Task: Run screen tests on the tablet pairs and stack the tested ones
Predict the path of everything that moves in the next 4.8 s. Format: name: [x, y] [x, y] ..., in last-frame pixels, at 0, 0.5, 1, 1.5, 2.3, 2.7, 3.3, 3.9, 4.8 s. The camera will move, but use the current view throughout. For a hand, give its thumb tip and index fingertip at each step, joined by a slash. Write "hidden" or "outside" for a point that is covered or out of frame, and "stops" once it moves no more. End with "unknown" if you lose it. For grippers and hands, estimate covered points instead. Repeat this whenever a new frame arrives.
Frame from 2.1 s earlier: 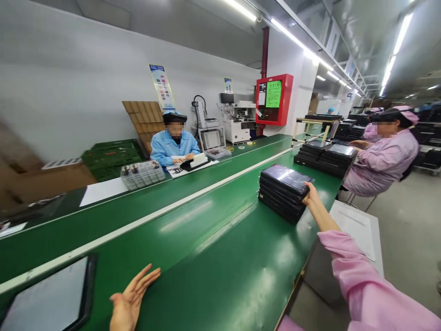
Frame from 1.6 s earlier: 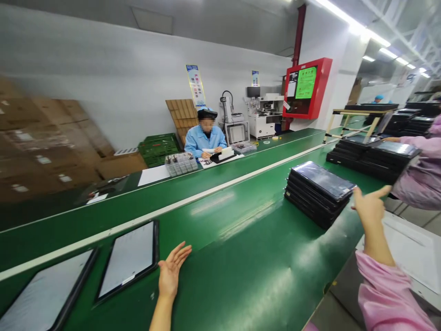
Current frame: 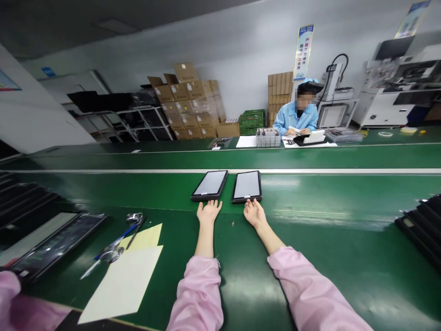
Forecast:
black tablet with white label: [247, 185] [257, 188] [271, 199] [319, 285] [321, 297] stops
black tablet with white label: [210, 184] [222, 200] [229, 208] [250, 268] [254, 276] stops
left hand: [201, 202]/[206, 198] [214, 218]/[223, 211] [223, 230]/[231, 224] outside/[251, 330] [241, 307]/[234, 276] [221, 309]/[224, 273] [219, 316]/[221, 273] [212, 292]/[219, 263] [225, 283]/[227, 256]
right hand: [252, 197]/[252, 197] [266, 197]/[263, 196] [281, 205]/[282, 211] outside [338, 292]/[330, 265] [323, 318]/[313, 291] [312, 328]/[306, 301] [317, 320]/[310, 291] [345, 300]/[341, 267]

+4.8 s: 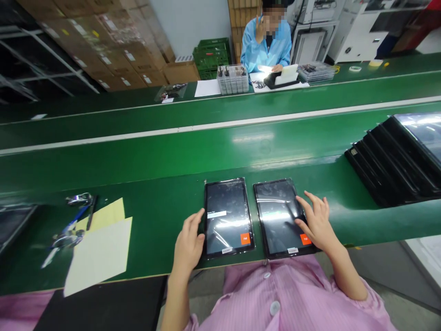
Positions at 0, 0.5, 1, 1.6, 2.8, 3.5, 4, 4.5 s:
left hand: [201, 231]/[201, 210] [243, 198]/[246, 182] [244, 205]/[244, 187] [227, 174]/[231, 180] [248, 177]/[250, 181] [252, 188]/[245, 199] [247, 187]/[250, 193] [237, 182]/[243, 172]
right hand: [299, 216]/[298, 196] [286, 180]/[275, 183] [292, 179]/[281, 187] [295, 177]/[282, 183] [293, 174]/[289, 182] [289, 175]/[286, 182] [303, 172]/[290, 175] [285, 184]/[280, 188]

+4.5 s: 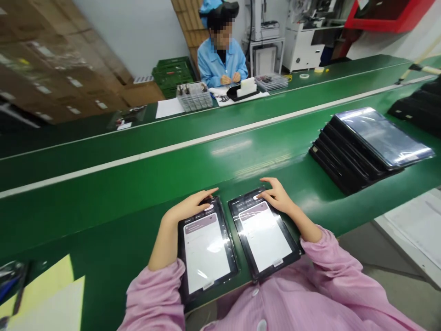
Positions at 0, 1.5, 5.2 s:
left hand: [210, 203]/[217, 190] [214, 236]/[221, 194] [221, 216]/[226, 198]
right hand: [259, 194]/[256, 198] [269, 210]/[264, 181] unknown

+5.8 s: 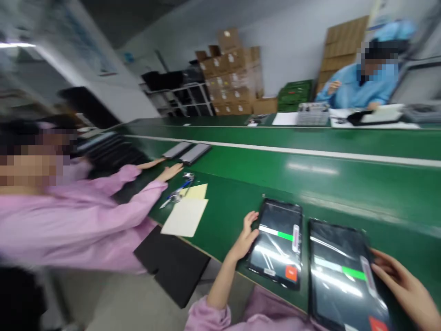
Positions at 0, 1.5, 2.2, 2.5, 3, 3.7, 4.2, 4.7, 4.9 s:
black tablet with white label: [345, 276] [345, 276] [345, 276] [345, 276] [345, 276] [340, 282] [363, 281] [275, 241] [274, 242]
left hand: [258, 228]/[255, 211] [281, 222]/[285, 210] [305, 213]/[301, 217] [308, 212]/[302, 218] [312, 212]/[305, 222] [313, 215]/[309, 220] [252, 206]/[258, 199] [242, 219]/[254, 211] [246, 215]/[256, 208]
right hand: [370, 262]/[368, 253] [375, 252]/[368, 243] [363, 248]/[367, 239] [364, 248]/[375, 239] [368, 248]/[377, 239] [363, 258]/[357, 264] [394, 264]/[386, 258] [298, 233]/[300, 221] [301, 245]/[306, 227]

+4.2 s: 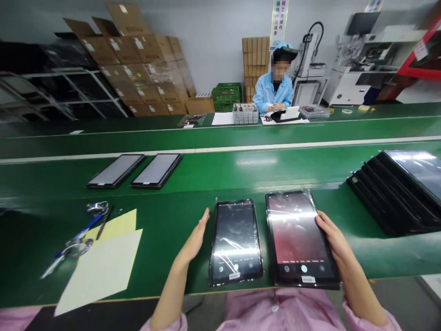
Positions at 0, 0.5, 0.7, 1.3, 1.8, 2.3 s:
black tablet with white label: [300, 237] [235, 240] [235, 241] [242, 238] [280, 237] [274, 225]
left hand: [203, 216]/[210, 206] [195, 235]/[209, 220] [199, 228]/[210, 216] [204, 224]/[215, 213] [240, 195]/[246, 189] [250, 188]/[260, 191]
right hand: [311, 216]/[308, 214] [253, 223]/[253, 212] [256, 232]/[258, 215] [270, 218]/[259, 210] [344, 250]/[345, 246] [315, 251]/[312, 257]

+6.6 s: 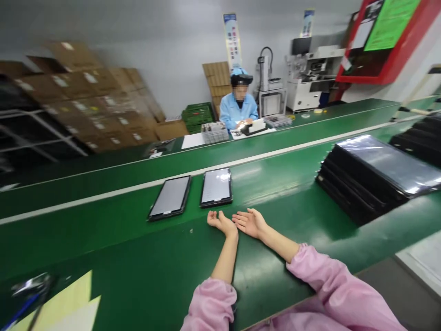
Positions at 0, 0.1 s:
left hand: [217, 211]/[207, 209] [192, 212]/[187, 212]
right hand: [245, 209]/[240, 209] [231, 206]/[224, 208]

